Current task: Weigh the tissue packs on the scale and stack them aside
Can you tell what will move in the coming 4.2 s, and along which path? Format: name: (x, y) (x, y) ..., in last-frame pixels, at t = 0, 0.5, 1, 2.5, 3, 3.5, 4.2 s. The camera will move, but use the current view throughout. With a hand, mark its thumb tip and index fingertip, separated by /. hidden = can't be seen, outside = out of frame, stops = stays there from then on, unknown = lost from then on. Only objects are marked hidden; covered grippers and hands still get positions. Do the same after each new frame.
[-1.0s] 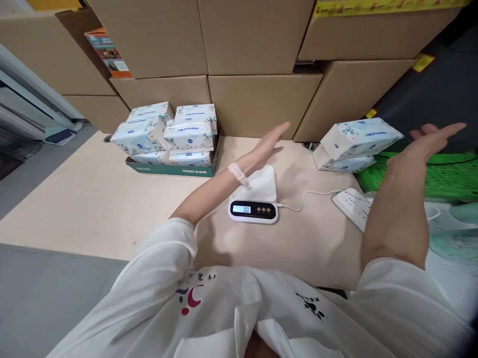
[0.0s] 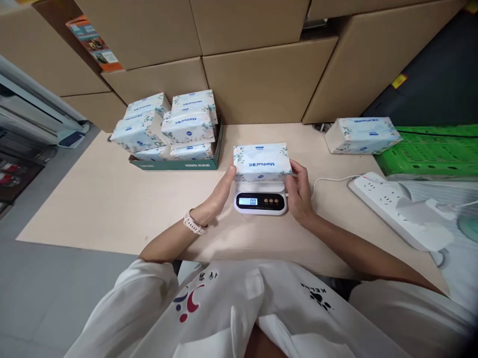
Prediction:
white and blue tissue pack: (262, 162) (264, 162) (264, 162) (264, 162) (264, 162) (229, 92) (130, 96)
left hand: (234, 162)/(247, 160) (211, 171)/(219, 170) (216, 176)/(217, 177) (225, 188)/(222, 179) unknown
right hand: (287, 177)/(287, 161) (315, 172)/(303, 162) (312, 172)/(319, 159) (306, 178)/(299, 165) (302, 169)/(290, 159) (247, 128)/(265, 66) (297, 100)/(302, 79)

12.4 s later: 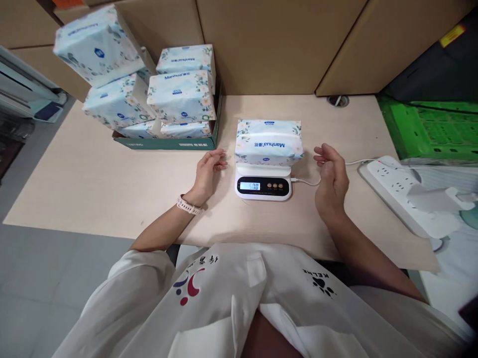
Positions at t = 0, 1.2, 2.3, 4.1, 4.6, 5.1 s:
white and blue tissue pack: (269, 142) (269, 142) (269, 142) (269, 142) (352, 106) (366, 115)
right hand: (328, 166)/(319, 148) (320, 165)/(304, 156) (311, 166)/(302, 163) (305, 171)/(310, 145) (383, 108)/(382, 101) unknown

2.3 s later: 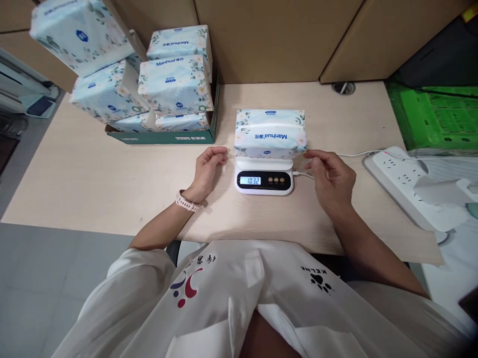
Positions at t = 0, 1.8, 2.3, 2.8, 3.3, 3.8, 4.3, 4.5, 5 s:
white and blue tissue pack: (270, 133) (270, 133) (358, 92) (375, 101) (390, 110) stops
white and blue tissue pack: (176, 84) (176, 84) (176, 84) (176, 84) (176, 84) (257, 108) (272, 131) stops
right hand: (314, 158)/(304, 155) (307, 163)/(313, 136) (395, 92)/(394, 85) unknown

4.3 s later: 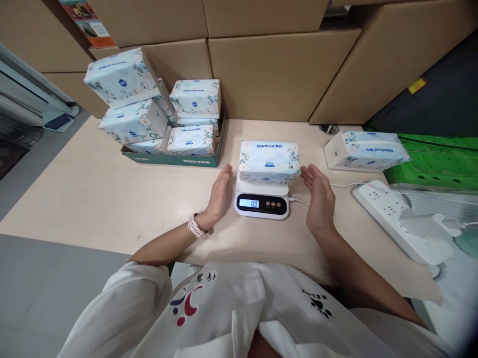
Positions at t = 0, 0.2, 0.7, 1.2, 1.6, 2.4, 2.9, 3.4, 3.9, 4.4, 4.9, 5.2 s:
white and blue tissue pack: (269, 161) (269, 161) (269, 161) (269, 161) (269, 161) (269, 161) (298, 157) (325, 153) (323, 139) (318, 129) stops
right hand: (316, 173)/(306, 163) (313, 175)/(303, 166) (311, 174)/(300, 165) (309, 176)/(295, 167) (307, 176)/(293, 168) (310, 172)/(295, 164) unknown

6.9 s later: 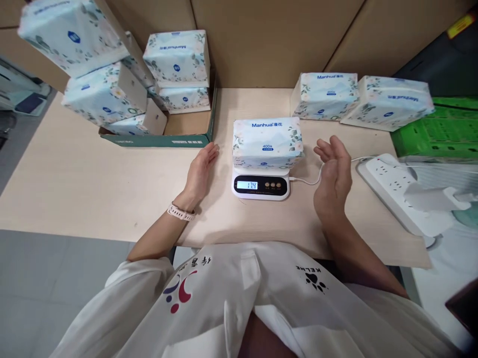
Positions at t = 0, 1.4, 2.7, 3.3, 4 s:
left hand: (206, 147)/(216, 142) (203, 148)/(216, 148) (207, 150)/(216, 149) (208, 152)/(216, 150) (212, 150)/(226, 148)
right hand: (327, 166)/(328, 138) (326, 163)/(311, 148) (320, 163)/(303, 152) (320, 162)/(302, 152) (304, 165)/(296, 145)

